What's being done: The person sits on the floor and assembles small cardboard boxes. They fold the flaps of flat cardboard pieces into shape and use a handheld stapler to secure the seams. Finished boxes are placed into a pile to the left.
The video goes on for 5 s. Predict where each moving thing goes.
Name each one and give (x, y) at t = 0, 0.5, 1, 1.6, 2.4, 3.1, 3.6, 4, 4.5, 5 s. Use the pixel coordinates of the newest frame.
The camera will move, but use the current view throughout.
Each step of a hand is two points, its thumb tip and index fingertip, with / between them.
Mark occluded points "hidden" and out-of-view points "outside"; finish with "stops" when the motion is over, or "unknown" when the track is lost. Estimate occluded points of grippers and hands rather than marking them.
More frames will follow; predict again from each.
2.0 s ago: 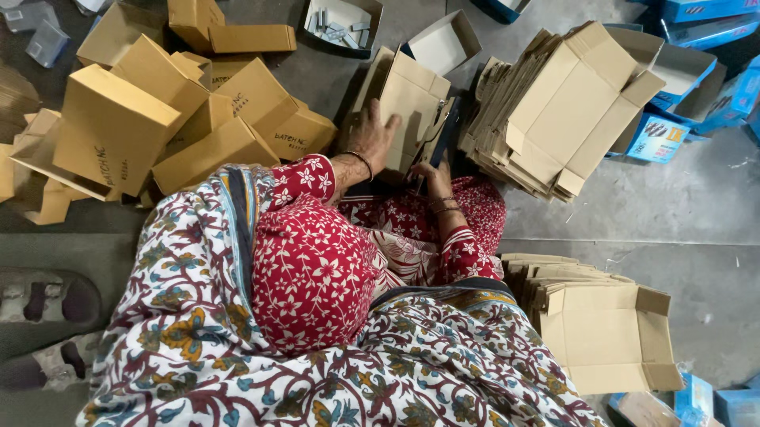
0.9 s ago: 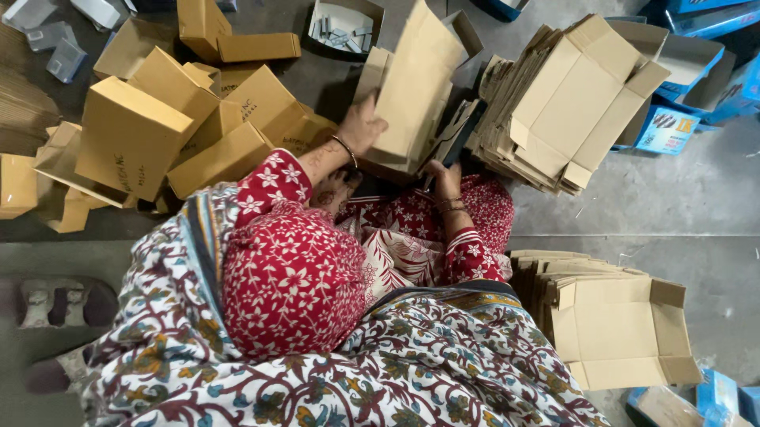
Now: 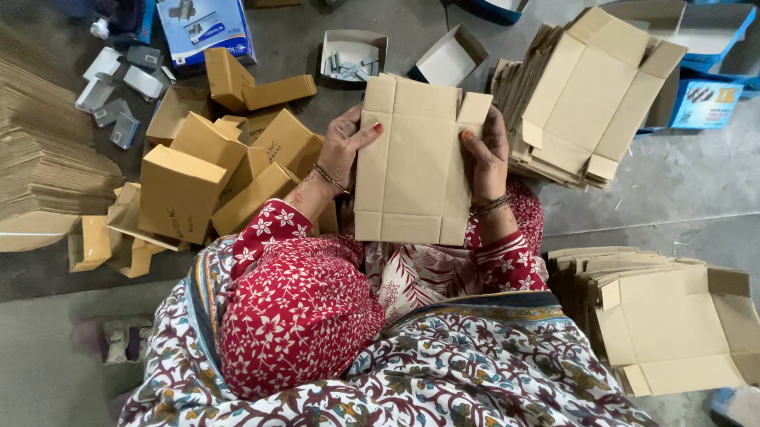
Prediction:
metal and black plier stapler: hidden hidden (410, 106) (428, 143) (447, 184) (418, 203) (413, 209) (429, 122) (400, 70) (400, 70)
tan and yellow cardboard box: (416, 160) (395, 165) (396, 160) (384, 141) (373, 152) (367, 161) (362, 160) (368, 66) (422, 75) (404, 134)
left hand: (379, 129)/(384, 107) (380, 103)/(393, 106) (384, 101)/(405, 98) (367, 103)/(398, 89) (388, 175)/(406, 133) (394, 182)/(407, 146) (393, 178)/(407, 146) (383, 120)/(351, 21) (379, 104)/(366, 3) (401, 109)/(427, 75)
right hand: (466, 137)/(477, 104) (422, 138)/(423, 108) (413, 114)/(423, 109) (412, 161)/(438, 127) (462, 226)/(426, 203) (422, 256)/(398, 222) (401, 253)/(400, 248) (413, 152)/(437, 122) (477, 81)/(464, 77) (452, 110)/(432, 100)

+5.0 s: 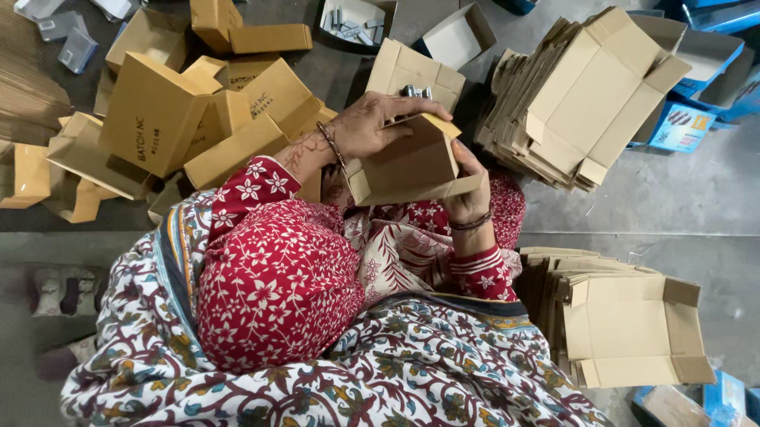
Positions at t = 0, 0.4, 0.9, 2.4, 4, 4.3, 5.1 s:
metal and black plier stapler: (416, 95) (416, 95) (416, 95) (447, 182) (451, 162) (463, 139) (463, 142)
tan and yellow cardboard box: (410, 160) (397, 147) (399, 162) (379, 147) (123, 92) (144, 93) (144, 93)
tan and yellow cardboard box: (413, 78) (413, 78) (413, 78) (413, 78) (413, 78) (413, 78) (416, 96)
left hand: (411, 136)/(446, 109) (388, 119)/(410, 91) (407, 106)/(414, 95) (390, 166)/(409, 128) (256, 88)/(212, 28) (307, 81)/(273, 22) (401, 88)/(401, 50)
right hand: (461, 141)/(441, 125) (439, 149)/(450, 124) (438, 123)/(443, 124) (457, 230)/(420, 193) (430, 187)/(421, 178) (434, 152)/(430, 144) (428, 153)/(429, 150)

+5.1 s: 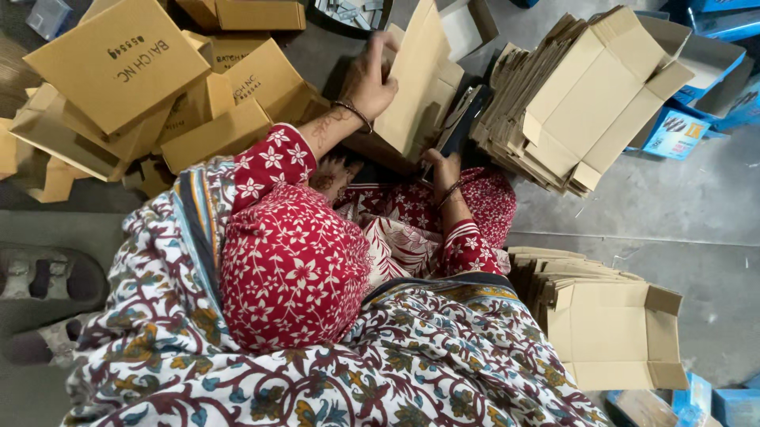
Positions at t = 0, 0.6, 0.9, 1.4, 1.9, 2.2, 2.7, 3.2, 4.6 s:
metal and black plier stapler: (457, 128) hidden hidden hidden hidden (406, 80) (406, 80) (417, 119) (435, 163)
tan and yellow cardboard box: (413, 77) (427, 111) (414, 135) (396, 132) (382, 145) (385, 142) (383, 138) (416, 94) (398, 109)
left hand: (399, 69)/(401, 30) (382, 107)/(399, 75) (399, 81)/(409, 43) (389, 72)/(402, 71) (411, 82)/(422, 78) (408, 86)/(427, 70) (390, 74)/(417, 75) (376, 76)/(405, 56) (398, 166)/(418, 116)
right hand: (422, 138)/(424, 135) (484, 118)/(480, 96) (468, 123)/(478, 101) (445, 123)/(449, 97) (407, 104)/(423, 92) (424, 102)/(437, 100) (433, 99)/(433, 86) (396, 140)/(429, 112) (431, 200)/(410, 180)

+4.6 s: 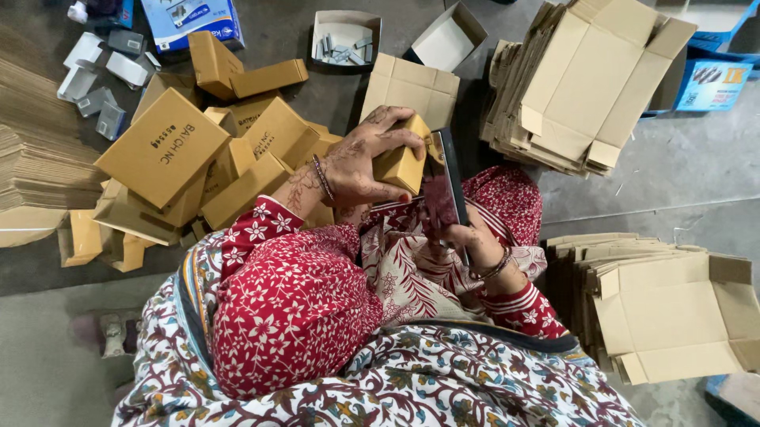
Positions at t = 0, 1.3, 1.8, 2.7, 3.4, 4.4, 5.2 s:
metal and black plier stapler: (445, 192) (431, 150) (416, 109) (416, 109) (416, 109) (456, 155) (457, 191)
tan and yellow cardboard box: (386, 166) (384, 109) (440, 120) (434, 164) (424, 175) (366, 148) (378, 159)
left hand: (408, 204)/(418, 153) (399, 148)/(375, 66) (401, 155)/(398, 53) (402, 148)/(445, 109) (424, 147)/(439, 124) (375, 119)/(397, 92) (403, 183)/(423, 138)
right hand: (451, 228)/(428, 210) (422, 187)/(434, 149) (489, 117)/(474, 111) (478, 151)/(497, 116) (457, 136)/(462, 129) (479, 171)/(436, 168) (465, 243)/(428, 218)

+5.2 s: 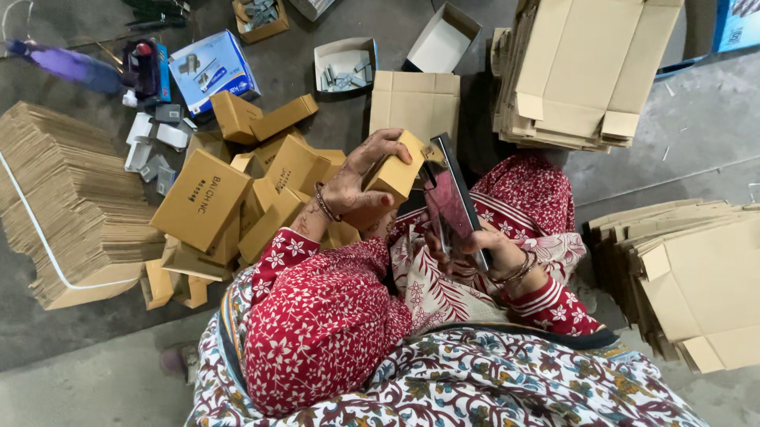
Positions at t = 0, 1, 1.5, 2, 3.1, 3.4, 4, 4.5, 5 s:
metal and black plier stapler: (452, 199) (451, 238) (468, 191) (472, 136) (457, 141) hidden hidden hidden hidden
tan and yellow cardboard box: (386, 178) (402, 199) (271, 129) (221, 227) stops
tan and yellow cardboard box: (414, 113) (414, 113) (414, 113) (414, 113) (411, 74) (444, 135) (423, 177) (415, 191) (418, 173)
left hand: (393, 203)/(408, 158) (411, 224)/(430, 187) (322, 143)/(275, 98) (343, 147)/(306, 109) (372, 81)/(358, 53) (405, 152)/(407, 131) (399, 127)/(411, 128) (392, 131)/(409, 109) (376, 127)/(407, 119)
right hand: (467, 247)/(431, 228) (444, 284)/(441, 274) (462, 235)/(461, 222) (455, 164)/(448, 152) (443, 164)/(460, 108) (500, 101)/(485, 102) (453, 143)/(441, 126) (426, 138)/(430, 125) (438, 124)/(446, 100)

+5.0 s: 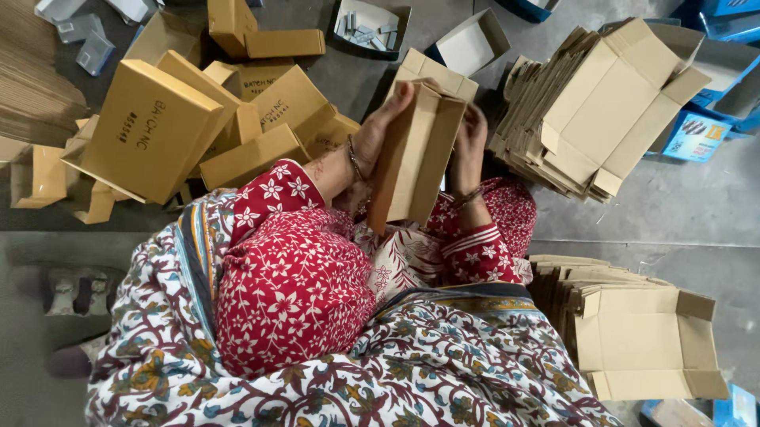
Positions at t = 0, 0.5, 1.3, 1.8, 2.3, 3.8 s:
metal and black plier stapler: hidden (477, 156) (492, 186) (471, 193) (456, 232) (452, 229)
tan and yellow cardboard box: (416, 157) (421, 131) (433, 146) (437, 151) (419, 161) (423, 161)
left hand: (409, 88)/(435, 96) (419, 117)/(443, 85) (442, 187)/(463, 132) (449, 200)/(466, 146) (435, 193)/(452, 148) (427, 198)/(449, 160)
right hand: (458, 115)/(468, 95) (493, 184)/(454, 167) (495, 241)/(465, 200) (462, 229)/(447, 214) (459, 287)/(432, 236) (460, 283)/(437, 244)

